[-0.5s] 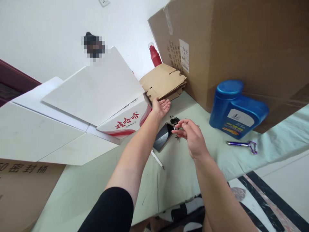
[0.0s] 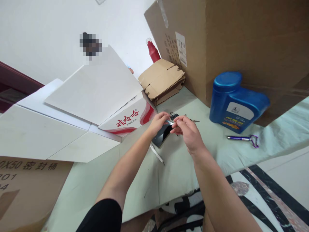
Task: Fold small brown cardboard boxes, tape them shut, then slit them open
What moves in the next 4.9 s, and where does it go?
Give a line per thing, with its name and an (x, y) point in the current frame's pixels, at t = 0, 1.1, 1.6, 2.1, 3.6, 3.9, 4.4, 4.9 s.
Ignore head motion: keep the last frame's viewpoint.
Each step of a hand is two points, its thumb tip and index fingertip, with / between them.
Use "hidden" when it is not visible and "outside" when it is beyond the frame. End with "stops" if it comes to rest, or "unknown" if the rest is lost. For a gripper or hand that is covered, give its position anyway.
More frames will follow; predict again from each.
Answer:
small brown cardboard box with tape: hidden (59, 160) (59, 160) (67, 153) (121, 199) (123, 178) (122, 177) (115, 180)
left hand: (168, 114)/(169, 116) (128, 187)/(126, 177) (86, 193)/(90, 184) (84, 199)/(90, 196) (99, 207)/(107, 186) (78, 179)/(100, 172) (97, 189)/(102, 180) (88, 199)/(108, 170)
right hand: (175, 119)/(174, 122) (150, 175)/(153, 162) (85, 182)/(85, 178) (52, 160)/(64, 155) (137, 204)/(137, 191) (136, 158)/(135, 160) (143, 170)/(140, 155) (128, 183)/(125, 164)

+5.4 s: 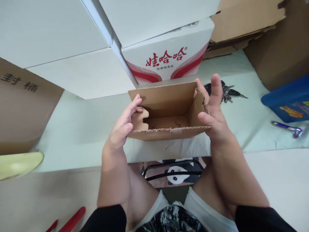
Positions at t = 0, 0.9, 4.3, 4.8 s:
small brown cardboard box with tape: (168, 114) (164, 117) (171, 121) (177, 119)
left hand: (130, 127)/(140, 101) (146, 118)/(140, 101) (160, 124)/(166, 123) (159, 124)/(165, 121)

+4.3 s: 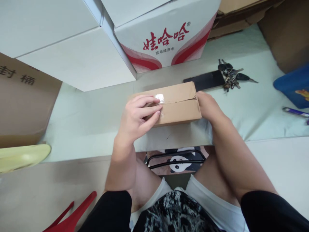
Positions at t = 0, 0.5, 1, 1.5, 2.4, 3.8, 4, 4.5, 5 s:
small brown cardboard box with tape: (169, 105) (168, 104) (149, 101) (145, 104) (170, 106) (179, 104) (179, 104) (178, 104) (183, 101)
white utility knife: hidden hidden (175, 95) (186, 92) (252, 74) (213, 99) (213, 99) (224, 94) (257, 87)
left hand: (159, 112)/(165, 111) (158, 112)/(164, 109) (141, 118)/(143, 102) (138, 120)/(140, 107) (162, 128)/(168, 109) (173, 126)/(183, 112) (173, 126)/(183, 111) (172, 126)/(182, 111) (169, 128)/(170, 101)

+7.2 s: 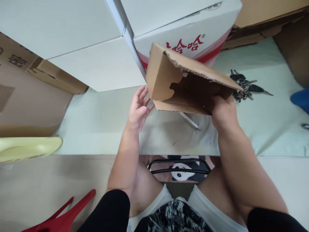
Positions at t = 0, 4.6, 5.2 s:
small brown cardboard box with tape: (191, 81) (167, 110) (172, 79)
right hand: (211, 97)/(209, 88) (186, 109)/(183, 106) (203, 106)/(199, 103)

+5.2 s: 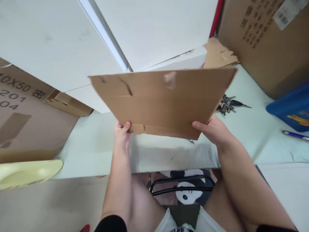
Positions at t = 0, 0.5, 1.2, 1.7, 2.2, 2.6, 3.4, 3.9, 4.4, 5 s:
small brown cardboard box with tape: (164, 103) (201, 74) outside (239, 24) (222, 58) stops
small brown cardboard box: (69, 104) (69, 104) (69, 104) (69, 104) (69, 104) (69, 104) (69, 104) (70, 103) (60, 122) (126, 158)
left hand: (132, 122)/(128, 117) (145, 114)/(142, 112) (169, 106)/(169, 101) (169, 107)/(169, 102) (169, 108)/(169, 103) (170, 108)/(170, 102) (100, 129)/(101, 126) (69, 103)/(65, 102) (53, 124)/(48, 134) (98, 180)/(98, 177)
right hand: (190, 123)/(188, 120) (219, 114)/(222, 122) (252, 91)/(240, 96) (223, 62)/(220, 62) (212, 81)/(210, 78) (180, 144)/(173, 134) (124, 163)/(123, 152) (124, 162)/(125, 152) (124, 162)/(123, 152) (171, 143)/(171, 130)

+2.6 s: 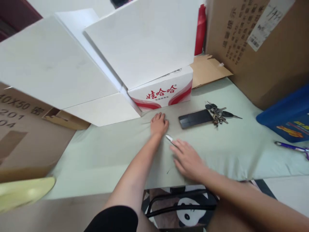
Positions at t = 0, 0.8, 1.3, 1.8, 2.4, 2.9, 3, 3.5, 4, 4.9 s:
small brown cardboard box: (67, 119) (67, 119) (69, 119) (57, 138) (118, 179) (139, 181) (140, 182) (154, 171) (154, 167) (158, 161)
left hand: (166, 120)/(166, 115) (97, 143)/(98, 140) (69, 118)/(65, 118) (51, 141)/(45, 151) (88, 204)/(89, 199) (115, 192)/(124, 195) (115, 200)/(128, 195) (131, 182)/(135, 171) (136, 175)/(120, 150) (136, 156)/(139, 148)
right hand: (176, 158)/(169, 148) (119, 180)/(119, 168) (120, 178)/(121, 167) (119, 179)/(119, 167) (165, 159)/(164, 145) (163, 188)/(164, 181) (165, 195)/(165, 183) (171, 176)/(177, 161) (176, 168)/(173, 141) (174, 157)/(168, 152)

